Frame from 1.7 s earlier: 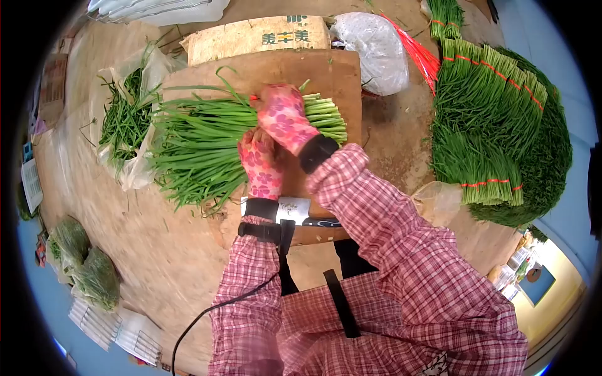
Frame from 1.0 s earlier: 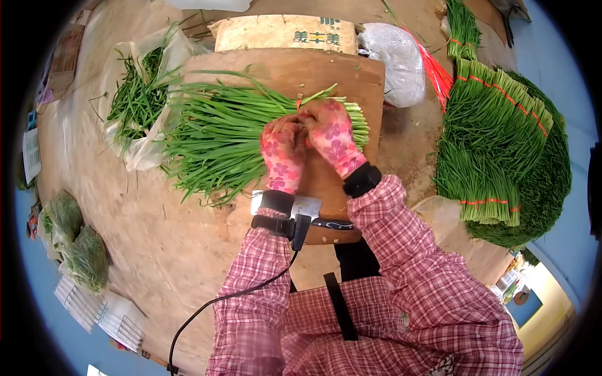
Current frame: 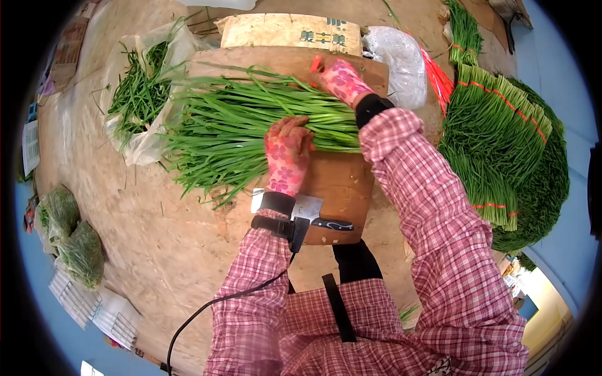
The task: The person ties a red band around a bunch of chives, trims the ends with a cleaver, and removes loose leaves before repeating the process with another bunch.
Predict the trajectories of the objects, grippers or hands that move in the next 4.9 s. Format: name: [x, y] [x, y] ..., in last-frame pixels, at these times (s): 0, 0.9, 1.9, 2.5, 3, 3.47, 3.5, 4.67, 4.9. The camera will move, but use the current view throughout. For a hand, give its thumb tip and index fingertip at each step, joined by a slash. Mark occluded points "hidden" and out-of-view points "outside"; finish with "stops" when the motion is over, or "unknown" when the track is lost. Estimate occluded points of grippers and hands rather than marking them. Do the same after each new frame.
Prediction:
red band: [315, 68] [309, 105] [314, 106] [314, 109] [318, 130] [309, 130] [309, 128] hidden hidden
left hand: [308, 135]/[307, 133] [307, 130]/[311, 125] [309, 110]/[303, 110] [296, 109]/[297, 102] [315, 158]/[321, 151] [306, 115]/[302, 117] [306, 115]/[302, 116] [310, 127]/[312, 111] [309, 125]/[312, 109]
right hand: [313, 77]/[319, 81] [316, 111]/[317, 108] [317, 122]/[316, 119] [317, 123]/[317, 120] [317, 121]/[317, 118] [316, 128]/[316, 124] [314, 129]/[316, 125] [314, 124]/[314, 120] [324, 119]/[320, 114]

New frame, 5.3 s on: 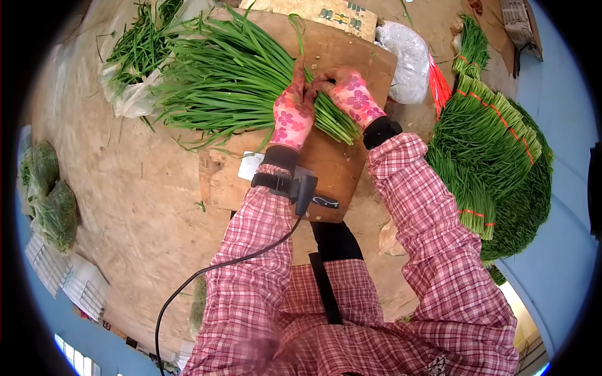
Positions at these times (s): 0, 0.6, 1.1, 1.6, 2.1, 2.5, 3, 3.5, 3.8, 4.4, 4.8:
red band: [311, 86] [314, 87] [317, 88] [311, 113] [311, 105] [312, 98] [313, 90] [312, 100] [311, 106] [310, 115] [319, 89]
left hand: [314, 87]/[301, 58] [311, 94]/[307, 92] [314, 93]/[312, 90] [318, 86]/[311, 91] [315, 101]/[311, 101] [314, 102]/[313, 100] [309, 101]/[309, 101] [311, 103]/[311, 103] [307, 103]/[307, 105] [321, 85]/[324, 77] [318, 93]/[323, 80]
right hand: [319, 84]/[318, 80] [316, 80]/[318, 79] [318, 80]/[320, 78] [325, 79]/[322, 78] [316, 89]/[315, 85] [315, 87]/[315, 84] [315, 90]/[316, 89] [318, 92]/[318, 91] [318, 89]/[321, 88] [318, 101]/[321, 102] [323, 92]/[322, 92]

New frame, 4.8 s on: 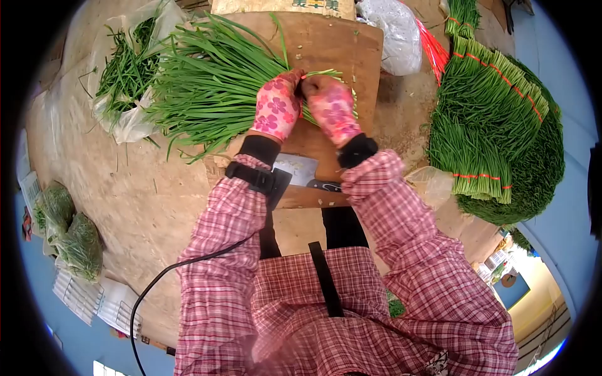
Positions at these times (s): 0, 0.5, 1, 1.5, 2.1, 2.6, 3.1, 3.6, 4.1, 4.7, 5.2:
bunch of green chives: [243, 89] [240, 87] [239, 88] [237, 88] [247, 92] [270, 85] [272, 95] [261, 98] [261, 98] [263, 97] [272, 95]
red band: [303, 79] [300, 104] [298, 109] [300, 96] [301, 95] hidden hidden hidden hidden hidden hidden
cleaver with black handle: [301, 173] [301, 173] [301, 173] [301, 173] [301, 173] [297, 176] [390, 170] [353, 126] [345, 97] [368, 106] [337, 105]
left hand: [302, 84]/[305, 70] [297, 81]/[301, 69] [292, 108]/[302, 98] [292, 99]/[291, 85] [290, 104]/[286, 68] [315, 108]/[326, 59] [318, 123]/[326, 73] [321, 113]/[321, 79] [313, 109]/[319, 76] [316, 113]/[323, 80] [319, 114]/[327, 82]
right hand: [307, 82]/[308, 81] [307, 95]/[310, 93] [297, 80]/[296, 78] [308, 74]/[306, 71] [359, 87]/[358, 84] [326, 200]/[322, 175] [383, 199]/[392, 181] [348, 162]/[354, 160] [343, 145]/[342, 145] [357, 133]/[356, 138] [334, 142]/[331, 144]

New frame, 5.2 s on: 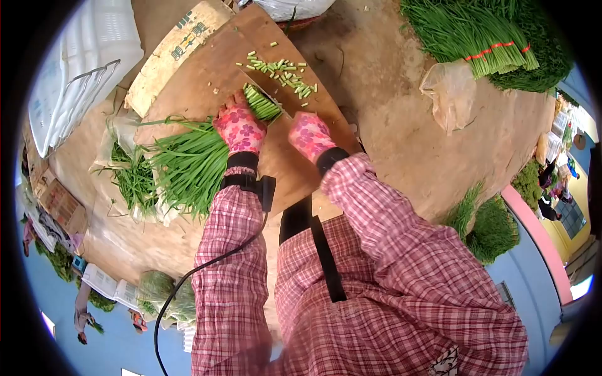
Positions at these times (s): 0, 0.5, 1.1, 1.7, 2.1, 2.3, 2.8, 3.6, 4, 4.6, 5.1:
bunch of green chives: [213, 143] [206, 148] [229, 188] [239, 176] [240, 176] [237, 187] [236, 188] [229, 183] [232, 183] stops
red band: hidden [239, 139] [249, 157] [255, 158] [259, 159] [261, 160] [259, 156] [255, 155] [257, 153] [263, 151] [262, 153]
cleaver with black handle: [271, 97] [301, 93] [328, 116] [292, 123] [278, 105] [259, 81] [257, 88] stops
left hand: [260, 119]/[242, 93] [248, 146]/[223, 99] [269, 178]/[229, 150] [289, 157]/[258, 126] [289, 158]/[260, 126] [276, 175]/[235, 146] [269, 176]/[237, 149] [268, 169]/[242, 133] [268, 164]/[240, 132] [276, 152]/[249, 123] [279, 154]/[248, 123]
right hand: [293, 127]/[294, 128] [310, 125]/[317, 129] [333, 148]/[343, 144] [317, 144]/[320, 142] [305, 126]/[307, 127] [289, 98]/[295, 91] [292, 136]/[288, 110] [274, 150]/[278, 147] [273, 146]/[279, 142] [271, 145]/[275, 132] [276, 128]/[285, 124]

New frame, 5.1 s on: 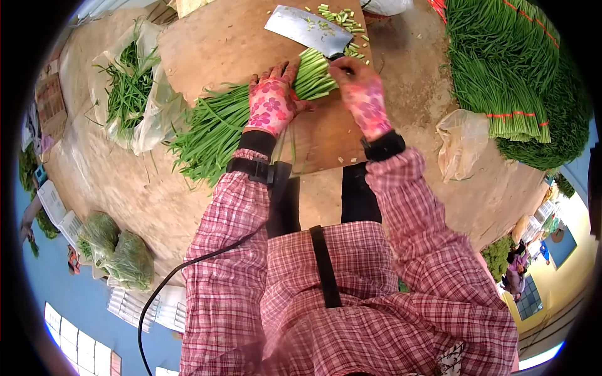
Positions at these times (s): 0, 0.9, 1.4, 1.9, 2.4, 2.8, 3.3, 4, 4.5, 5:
bunch of green chives: [246, 113] [255, 106] [258, 106] [250, 108] [253, 114] [254, 107] [253, 108] [263, 114] [253, 110] [247, 117]
cleaver with black handle: [316, 35] [316, 35] [316, 35] [325, 35] [324, 86] [327, 73] [325, 66] [326, 88] [315, 76] [324, 49]
left hand: [311, 105]/[296, 57] [315, 106]/[298, 55] [320, 100]/[303, 48] [298, 97]/[269, 48] [309, 99]/[284, 64] [308, 97]/[286, 61] [310, 97]/[285, 60] [311, 102]/[297, 68] [308, 106]/[282, 61] [299, 111]/[266, 63]
right hand: [327, 71]/[334, 74] [343, 81]/[343, 74] [346, 75]/[348, 64] [352, 66]/[357, 43] [337, 124]/[344, 119] [338, 99]/[347, 100] [339, 101]/[348, 100] [340, 124]/[347, 124] [343, 103]/[342, 103] [344, 89]/[352, 83]

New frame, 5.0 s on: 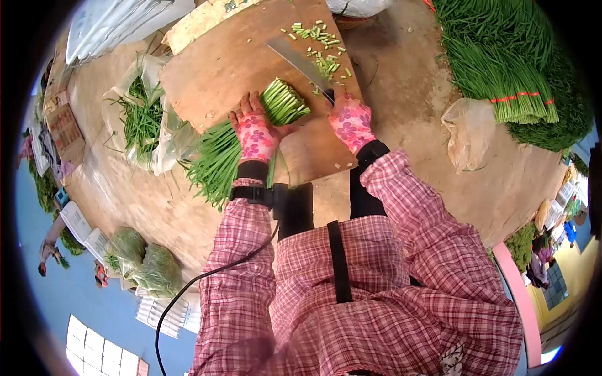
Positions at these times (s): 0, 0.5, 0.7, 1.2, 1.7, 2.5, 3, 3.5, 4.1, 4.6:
left hand: [290, 128]/[254, 90] [289, 129]/[258, 97] [288, 127]/[258, 95] [291, 128]/[261, 94] [292, 124]/[261, 94] [284, 112]/[265, 92] [281, 111]/[264, 92] [288, 116]/[267, 92] [294, 131]/[279, 112] [294, 134]/[280, 118]
right hand: [327, 102]/[335, 95] [319, 67]/[317, 72] [303, 105]/[305, 102] [388, 86]/[389, 81] [329, 124]/[329, 116] [406, 194]/[405, 179] [292, 102]/[297, 103] [373, 89]/[372, 91] [213, 3]/outside [288, 93]/[285, 90]

